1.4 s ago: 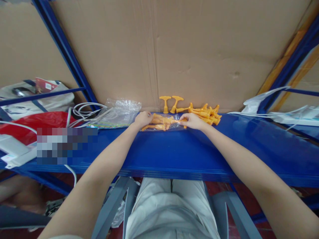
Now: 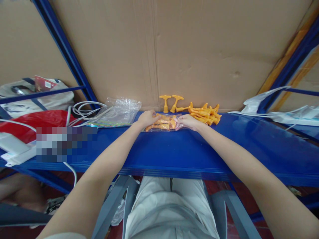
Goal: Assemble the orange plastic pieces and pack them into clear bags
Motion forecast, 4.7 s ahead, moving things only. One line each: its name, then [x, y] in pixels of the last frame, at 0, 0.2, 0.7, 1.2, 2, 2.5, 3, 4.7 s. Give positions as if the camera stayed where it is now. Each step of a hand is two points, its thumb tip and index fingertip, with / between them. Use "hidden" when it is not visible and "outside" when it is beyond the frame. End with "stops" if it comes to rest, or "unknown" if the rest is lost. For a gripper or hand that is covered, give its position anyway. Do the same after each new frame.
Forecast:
clear bag filled with orange pieces: [161, 123] [161, 123] [159, 125] [160, 130] [167, 131] [166, 131] [167, 131] [247, 108]
left hand: [160, 116]/[155, 115] [161, 116]/[160, 115] [160, 117]/[155, 119] [157, 118]/[154, 121] [163, 115]/[163, 116] [160, 115]/[160, 114] [155, 120]/[157, 119] [162, 112]/[165, 107]
right hand: [172, 121]/[176, 124] [175, 122]/[177, 125] [175, 118]/[177, 122] [177, 119]/[182, 124] [180, 115]/[180, 114] [180, 118]/[180, 116] [182, 119]/[179, 120] [263, 106]/[269, 101]

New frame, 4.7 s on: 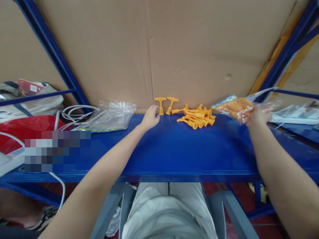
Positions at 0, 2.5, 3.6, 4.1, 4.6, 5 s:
clear bag filled with orange pieces: [239, 109] [255, 123] stops
clear bag with colorful header: [111, 116] [111, 116] [111, 116] [110, 116] [110, 116] [113, 106]
left hand: [157, 115]/[161, 109] [162, 125]/[165, 127] unknown
right hand: [254, 106]/[259, 101] [224, 108]/[224, 104] [191, 128]/[185, 123] stops

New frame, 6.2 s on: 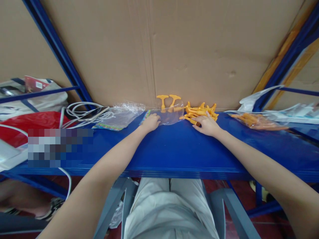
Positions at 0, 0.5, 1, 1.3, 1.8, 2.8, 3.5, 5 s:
orange T-shaped plastic piece: hidden hidden [191, 121] [191, 121] [191, 121] [196, 114] [184, 120] [167, 122]
left hand: [159, 121]/[159, 122] [164, 120]/[162, 118] [166, 121]/[160, 117] [165, 123]/[165, 118] [165, 122]/[166, 119] [161, 122]/[164, 121] [159, 123]/[163, 120] [150, 114]/[153, 115]
right hand: [193, 125]/[190, 120] [193, 125]/[190, 120] [194, 124]/[191, 119] [194, 125]/[191, 120] [194, 126]/[190, 122] [196, 114]/[196, 114] [191, 120]/[185, 120] [174, 124]/[169, 120]

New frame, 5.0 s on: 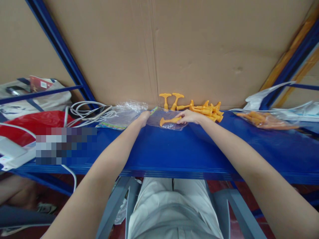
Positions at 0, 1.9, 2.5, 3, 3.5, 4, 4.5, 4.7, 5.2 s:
orange T-shaped plastic piece: [170, 121] [161, 122] [162, 122] [162, 122] [162, 122] [162, 122] [162, 125] stops
orange T-shaped plastic piece: hidden hidden [199, 117] [201, 111] [197, 113] [193, 114] [181, 123] [179, 124] [173, 119]
left hand: [153, 113]/[155, 114] [161, 116]/[162, 121] [158, 116]/[159, 120] [159, 116]/[159, 120] [159, 116]/[159, 121] [159, 116]/[159, 121] [161, 119]/[163, 117] [160, 121]/[163, 115] [158, 120]/[161, 112]
right hand: [177, 123]/[173, 119] [179, 108]/[177, 112] [199, 121]/[199, 121] [201, 110]/[201, 109] unknown

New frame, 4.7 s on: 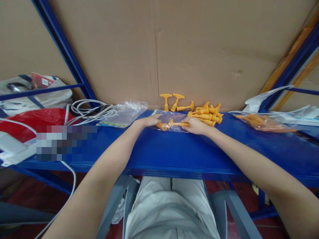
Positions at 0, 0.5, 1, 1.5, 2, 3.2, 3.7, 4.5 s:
orange T-shaped plastic piece: [179, 124] [173, 119] [167, 118] [167, 118] [166, 117] [165, 116] stops
orange T-shaped plastic piece: hidden hidden hidden hidden hidden [193, 115] [200, 117] [208, 99]
left hand: [160, 121]/[163, 115] [158, 120]/[161, 112] [158, 116]/[163, 116] [160, 118]/[163, 118] [157, 115]/[160, 114] stops
right hand: [183, 126]/[180, 127] [175, 121]/[174, 121] [168, 123]/[165, 116] [171, 122]/[173, 116] [173, 120]/[175, 115] [188, 116]/[187, 114] [198, 121]/[196, 115] [203, 97]/[203, 99]

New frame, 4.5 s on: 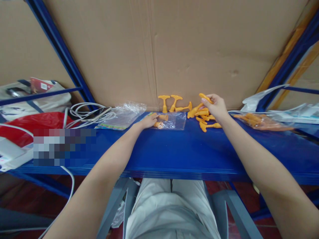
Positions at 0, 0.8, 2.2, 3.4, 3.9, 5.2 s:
orange T-shaped plastic piece: [157, 124] [157, 124] [162, 129] [167, 128] [167, 129] [159, 124]
orange T-shaped plastic piece: [205, 100] [179, 124] [180, 120] [174, 119] [176, 119] [165, 117]
left hand: [156, 119]/[159, 116] [156, 118]/[159, 116] [164, 117]/[164, 115] [164, 114]/[166, 114] [167, 119]/[168, 121] [159, 119]/[159, 121]
right hand: [200, 98]/[201, 99] [185, 123]/[180, 122] [189, 123]/[188, 121] [182, 121]/[184, 116] [178, 128]/[176, 125] [200, 124]/[202, 125]

